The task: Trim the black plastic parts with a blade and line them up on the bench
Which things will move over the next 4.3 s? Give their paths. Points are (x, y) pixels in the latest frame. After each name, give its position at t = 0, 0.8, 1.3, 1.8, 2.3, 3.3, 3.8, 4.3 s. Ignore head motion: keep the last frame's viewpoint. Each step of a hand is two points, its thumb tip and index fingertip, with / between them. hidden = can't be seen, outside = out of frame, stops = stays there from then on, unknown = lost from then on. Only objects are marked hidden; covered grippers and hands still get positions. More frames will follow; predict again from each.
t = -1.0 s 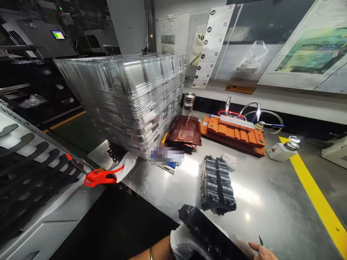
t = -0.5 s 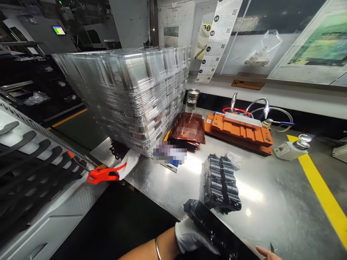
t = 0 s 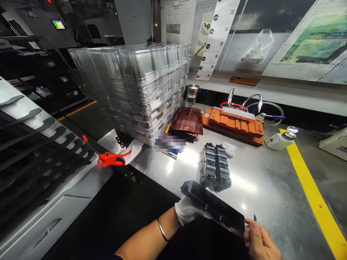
long black plastic part: (213, 207) (162, 218) outside outside (176, 247) (168, 255) outside outside
slim metal trimming blade: (256, 222) (222, 237) outside outside outside outside outside outside
left hand: (213, 221)/(212, 203) (170, 237)/(174, 232) outside/(171, 246) outside (195, 254)/(175, 228) outside/(172, 239) outside/(181, 245) outside/(197, 252)
right hand: (251, 222)/(241, 221) (224, 231)/(218, 236) outside outside/(207, 257) outside outside outside outside

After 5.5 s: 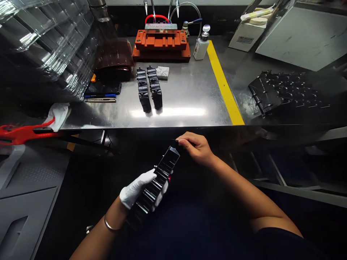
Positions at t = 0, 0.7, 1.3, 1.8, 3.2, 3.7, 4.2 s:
long black plastic part: (155, 185) (160, 180) (162, 165) (164, 169) (164, 176) (166, 171) (152, 159)
slim metal trimming blade: (185, 142) (190, 151) (197, 155) (197, 158) (192, 161) (190, 162) (175, 160)
left hand: (156, 173)/(169, 177) (164, 166)/(168, 161) (164, 175)/(155, 156) (168, 180)/(162, 161) (163, 177)/(166, 166) (166, 177)/(166, 161) (157, 158)/(157, 154)
right hand: (179, 143)/(176, 148) (178, 148)/(175, 153) (177, 168)/(190, 164) (176, 174)/(193, 169) (176, 189)/(189, 173) (178, 184)/(183, 172) (173, 158)/(172, 156)

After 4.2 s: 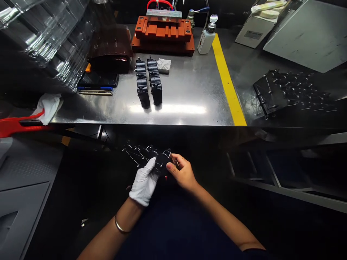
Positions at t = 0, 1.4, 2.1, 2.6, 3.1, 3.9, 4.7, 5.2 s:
long black plastic part: (149, 157) (150, 165) (151, 165) (154, 164) (155, 177) (152, 159) (154, 164) (157, 163)
slim metal trimming blade: (173, 160) (177, 162) (180, 178) (183, 173) (200, 153) (184, 158) (189, 170) (189, 155)
left hand: (155, 156)/(155, 152) (152, 164)/(157, 162) (155, 170)/(158, 158) (157, 165)/(160, 159) (155, 164)/(167, 174) (153, 159)/(154, 148) (157, 172)/(162, 162) (154, 165)/(161, 156)
right hand: (171, 158)/(170, 155) (172, 161)/(170, 162) (168, 197)/(183, 185) (171, 187)/(183, 178) (185, 165)/(185, 148) (174, 159)/(174, 164) (172, 191)/(187, 180) (182, 157)/(183, 162)

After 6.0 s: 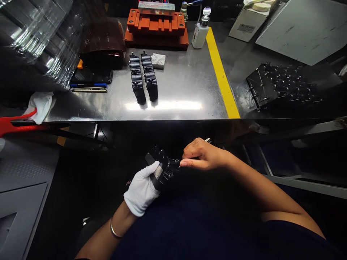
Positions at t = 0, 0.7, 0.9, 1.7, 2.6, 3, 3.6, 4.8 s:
long black plastic part: (163, 167) (147, 155) (151, 154) (151, 156) (146, 155) (132, 154) (129, 155) (136, 154)
slim metal trimming blade: (194, 152) (173, 153) (175, 153) (179, 156) (172, 149) (173, 159) (173, 161) (184, 158)
left hand: (158, 164)/(169, 156) (148, 159)/(149, 148) (150, 160)/(151, 145) (148, 158)/(156, 145) (145, 159)/(149, 148) (148, 160)/(147, 159) (151, 163)/(149, 161) (153, 158)/(152, 156)
right hand: (182, 166)/(191, 169) (167, 151)/(163, 156) (170, 151)/(166, 156) (174, 157)/(169, 157) (168, 146)/(165, 148) (169, 158)/(166, 164) (168, 161)/(168, 170) (174, 155)/(172, 158)

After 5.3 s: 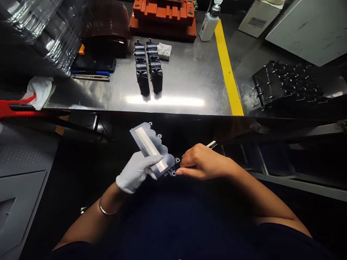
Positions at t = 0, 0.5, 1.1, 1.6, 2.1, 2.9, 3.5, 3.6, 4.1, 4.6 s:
long black plastic part: (153, 149) (157, 150) (154, 143) (170, 147) (164, 172) (163, 173) (164, 174) (164, 174) (163, 175) (166, 172)
slim metal trimming blade: (197, 153) (200, 154) (201, 157) (194, 149) (188, 152) (181, 163) (181, 163) (181, 164) (184, 160) (180, 158)
left hand: (162, 154)/(164, 151) (166, 154)/(168, 151) (160, 147)/(164, 146) (162, 150)/(163, 150) (167, 154)/(165, 159) (166, 156)/(163, 161) (167, 156)/(165, 162) (167, 156)/(165, 162) (167, 159)/(166, 163) (166, 156)/(164, 159)
right hand: (177, 172)/(186, 174) (180, 164)/(186, 166) (182, 174)/(190, 175) (173, 159)/(172, 138) (178, 152)/(173, 148) (180, 163)/(169, 154) (179, 164)/(168, 155) (179, 164)/(168, 156) (178, 160)/(169, 157) (178, 157)/(177, 165)

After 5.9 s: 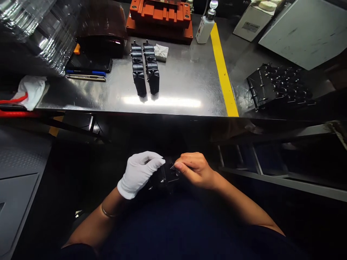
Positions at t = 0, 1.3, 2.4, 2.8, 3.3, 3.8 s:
long black plastic part: (165, 176) (163, 171) (159, 162) (159, 162) (160, 160) (164, 164)
slim metal trimming blade: (178, 165) (184, 166) (177, 150) (188, 150) (183, 152) (184, 161)
left hand: (165, 160)/(163, 162) (164, 157)/(163, 160) (159, 138)/(160, 149) (158, 137)/(160, 150) (157, 138)/(159, 148) (160, 145)/(159, 149)
right hand: (177, 165)/(177, 173) (171, 182)/(186, 174) (181, 151)/(182, 159) (177, 148)/(178, 153) (177, 154)/(176, 160) (178, 164)/(188, 174)

